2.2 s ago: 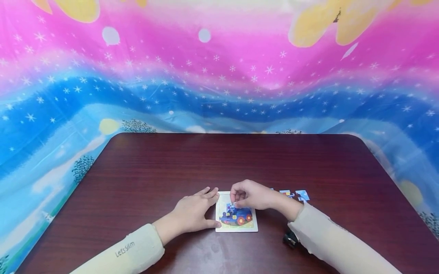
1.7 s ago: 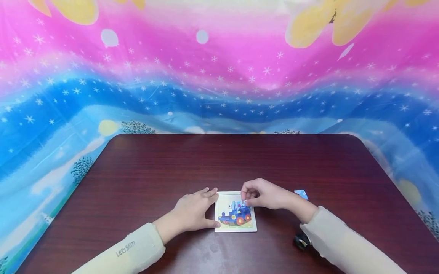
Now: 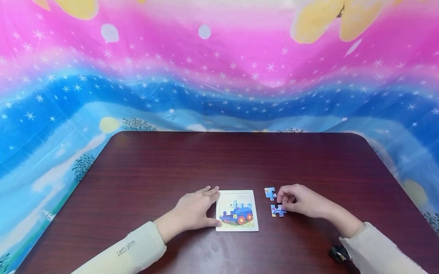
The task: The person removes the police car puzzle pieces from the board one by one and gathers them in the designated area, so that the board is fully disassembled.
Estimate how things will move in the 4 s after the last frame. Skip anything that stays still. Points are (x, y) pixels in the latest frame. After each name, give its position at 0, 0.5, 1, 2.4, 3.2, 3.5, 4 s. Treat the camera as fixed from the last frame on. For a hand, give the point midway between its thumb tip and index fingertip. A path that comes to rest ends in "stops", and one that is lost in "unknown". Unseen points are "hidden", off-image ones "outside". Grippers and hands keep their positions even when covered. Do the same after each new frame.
right hand: (283, 206) (275, 200) (250, 201) (238, 211) (237, 210) (236, 207) (240, 205)

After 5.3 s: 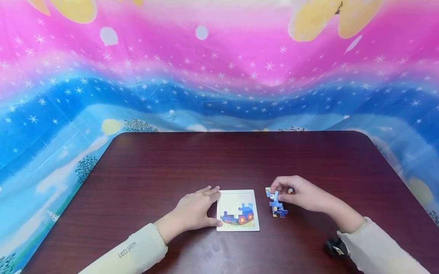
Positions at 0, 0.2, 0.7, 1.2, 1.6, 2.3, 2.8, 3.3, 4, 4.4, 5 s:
blue puzzle piece with white patch: (276, 202) (284, 201) (296, 209) (296, 211) stops
right hand: (277, 197) (285, 196) (297, 203) (295, 206) (297, 204) (285, 202) (262, 202) (247, 208) (245, 216) stops

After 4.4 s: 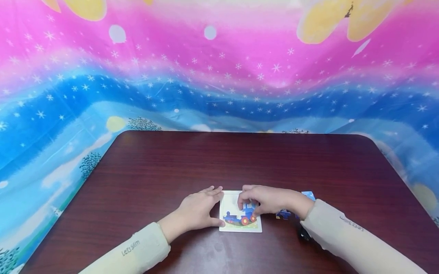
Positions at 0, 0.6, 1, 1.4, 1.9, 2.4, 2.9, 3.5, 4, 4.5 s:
light blue puzzle piece with car windows: (250, 209) (250, 209) (250, 209) (250, 209) (253, 207) (265, 203) (282, 201) (302, 198) (319, 206) (322, 215)
right hand: (249, 216) (249, 216) (248, 211) (249, 210) (252, 204) (264, 201) (279, 198) (302, 194) (318, 202) (322, 210)

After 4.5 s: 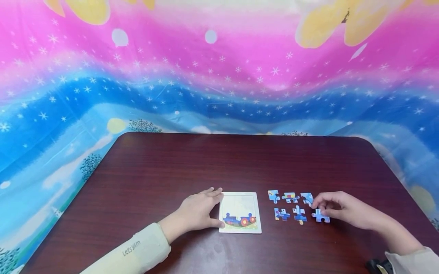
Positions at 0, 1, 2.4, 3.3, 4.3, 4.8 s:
right hand: (320, 211) (317, 202) (239, 213) (236, 218) stops

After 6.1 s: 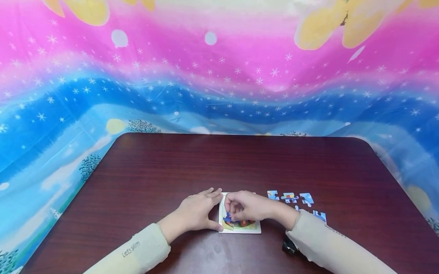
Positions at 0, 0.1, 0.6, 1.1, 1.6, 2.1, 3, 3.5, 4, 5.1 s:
blue and yellow corner puzzle piece: (228, 221) (228, 221) (230, 218) (242, 212) (258, 211) (274, 218) (287, 232) stops
right hand: (233, 217) (232, 217) (233, 215) (243, 208) (260, 207) (276, 212) (290, 227) (290, 224) (274, 218) (248, 219)

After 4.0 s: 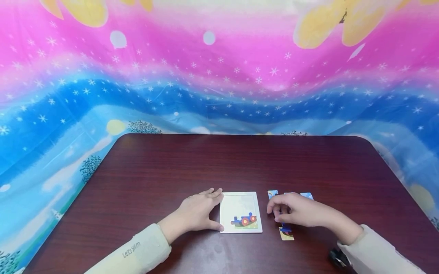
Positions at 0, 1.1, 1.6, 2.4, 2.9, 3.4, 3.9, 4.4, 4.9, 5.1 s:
puzzle piece with red wheel: (241, 222) (241, 222) (241, 223) (242, 222) (241, 222) (240, 224) (238, 225) (240, 215) (251, 212) (257, 213)
right hand: (275, 218) (249, 219) (250, 222) (250, 222) (248, 221) (247, 224) (245, 223) (246, 212) (258, 209) (262, 209)

